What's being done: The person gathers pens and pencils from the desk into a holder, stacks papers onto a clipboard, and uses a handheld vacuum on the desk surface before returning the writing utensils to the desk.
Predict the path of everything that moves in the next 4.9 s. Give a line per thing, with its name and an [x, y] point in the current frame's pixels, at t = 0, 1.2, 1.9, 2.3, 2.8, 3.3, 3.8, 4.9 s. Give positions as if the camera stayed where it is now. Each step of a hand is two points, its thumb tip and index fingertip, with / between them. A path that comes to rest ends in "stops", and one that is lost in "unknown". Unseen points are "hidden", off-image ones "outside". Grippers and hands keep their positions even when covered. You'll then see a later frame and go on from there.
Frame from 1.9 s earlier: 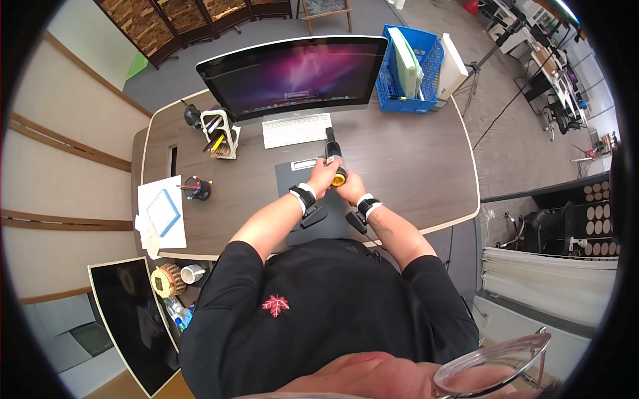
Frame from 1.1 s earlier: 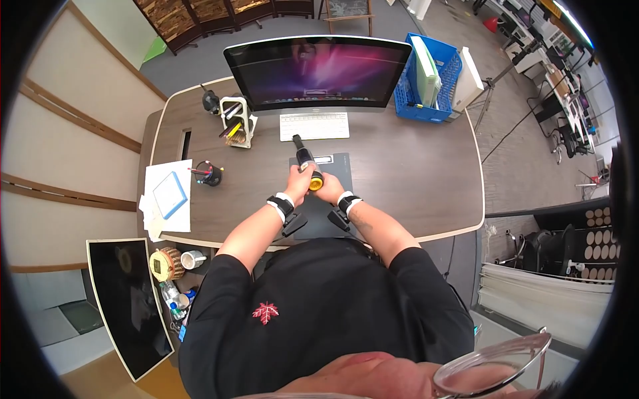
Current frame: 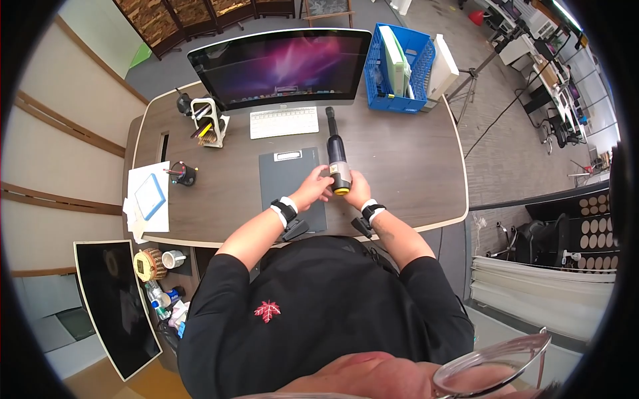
handheld vacuum: [337, 160] [358, 189] stops
gray clipboard folder: [290, 185] [290, 185] [290, 185] [290, 185] [290, 185] [288, 195] [242, 199] [247, 172]
stack of white papers: hidden hidden hidden hidden hidden hidden [275, 193] [294, 182]
left hand: [331, 179]/[326, 169] [255, 224]/[256, 220] [250, 232]/[253, 230] [247, 234]/[250, 232] [237, 252]/[235, 242] [239, 241]/[242, 238] [215, 218]/[223, 217] [291, 156]/[292, 149]
right hand: [340, 188]/[346, 175] [372, 214]/[371, 202] [374, 210]/[373, 206] [365, 224]/[366, 221] [353, 237]/[353, 239] [329, 210]/[328, 207] [252, 225]/[243, 216] [314, 200]/[323, 197]

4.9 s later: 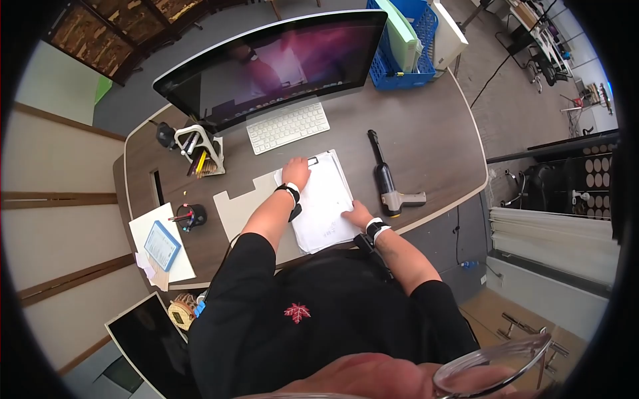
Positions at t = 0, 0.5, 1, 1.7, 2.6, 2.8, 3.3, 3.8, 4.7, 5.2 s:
stack of white papers: [319, 202] [333, 205] [341, 193] [301, 205] [316, 209] [302, 215] [321, 190] [281, 213] [317, 181] [292, 183]
white paper sheet: hidden hidden [358, 180] [360, 162] [368, 222] [368, 222] [368, 222] hidden hidden hidden
stained paper sheets: hidden hidden hidden hidden [369, 135] [390, 111] stops
left hand: [307, 171]/[305, 162] [306, 163]/[305, 163] [295, 199]/[313, 192] [278, 221]/[273, 205] [300, 217]/[290, 204] [299, 219]/[289, 206] [293, 211]/[291, 201] [273, 220]/[268, 209] [297, 208]/[302, 196] [280, 202]/[271, 199]
right hand: [343, 213]/[350, 205] [357, 219]/[356, 209] [382, 208]/[382, 196] [380, 162]/[376, 160] [396, 156]/[393, 149] [370, 179]/[369, 175] [353, 187]/[349, 184] [362, 157]/[354, 156] [359, 196]/[349, 189] [412, 185]/[412, 178]

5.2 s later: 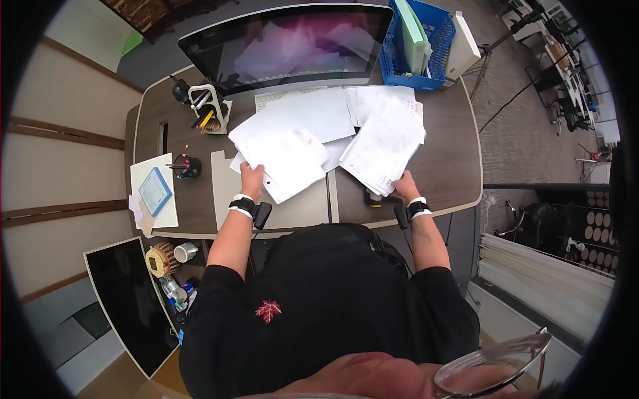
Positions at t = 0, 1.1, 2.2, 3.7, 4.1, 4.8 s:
stack of white papers: [280, 155] [291, 165] stops
handwritten paper sheets: [383, 148] [397, 148] stops
bunch of markers: [200, 100] [196, 97] [291, 122] [241, 151] stops
yellow and black pencils: [205, 119] [205, 119] [205, 119] [231, 131] [292, 127] [298, 141]
left hand: [261, 162]/[254, 159] [202, 96]/[195, 99] [281, 128]/[276, 120] [235, 141]/[235, 143] [288, 136]/[290, 144] [247, 145]/[248, 142]
right hand: [395, 176]/[395, 170] [376, 193]/[376, 189] [378, 187]/[377, 184] [360, 191]/[358, 191] [371, 193]/[369, 193] [380, 196]/[379, 198]

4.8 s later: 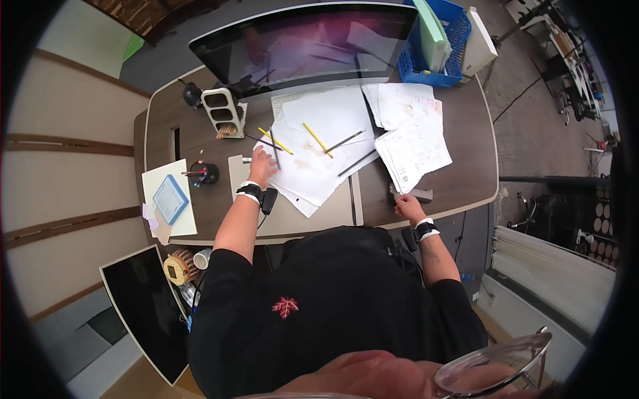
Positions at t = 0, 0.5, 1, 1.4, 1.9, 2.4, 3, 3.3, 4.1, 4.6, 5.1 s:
short wooden pencils: [227, 131] [229, 130] [230, 130] [233, 133] [233, 134] [230, 144] [263, 140] [307, 134] [330, 125] stops
left hand: [264, 152]/[263, 148] [233, 133]/[222, 127] [237, 130]/[229, 123] [237, 132]/[232, 128] [237, 133]/[234, 129] [227, 139]/[226, 132] [250, 134]/[249, 129] [302, 114]/[302, 116] [357, 162]/[363, 154] [237, 184]/[232, 180] [205, 168]/[185, 165]
right hand: [397, 200]/[395, 202] [388, 213]/[386, 211] [373, 206]/[372, 205] [370, 200]/[369, 199] [371, 203]/[370, 202] [371, 201]/[369, 202] [377, 201]/[375, 201] [393, 208]/[391, 206] [415, 212]/[414, 210] [400, 206]/[398, 204] [384, 216]/[382, 215]

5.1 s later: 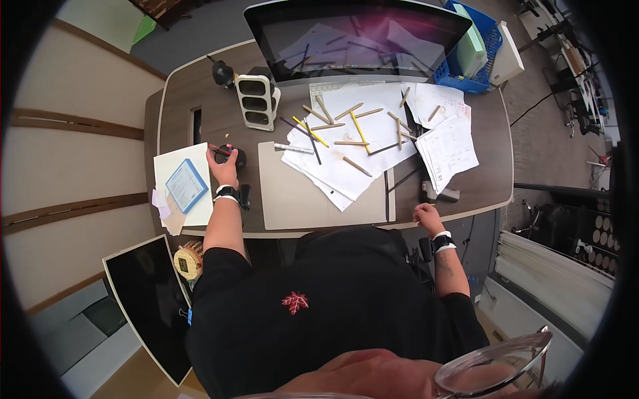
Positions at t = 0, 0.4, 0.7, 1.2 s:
dark pens: [221, 152] [219, 145] [211, 146] [285, 112]
left hand: [236, 151]/[211, 147] [226, 141]/[218, 139] [209, 142]/[207, 142] [276, 97]/[275, 94]

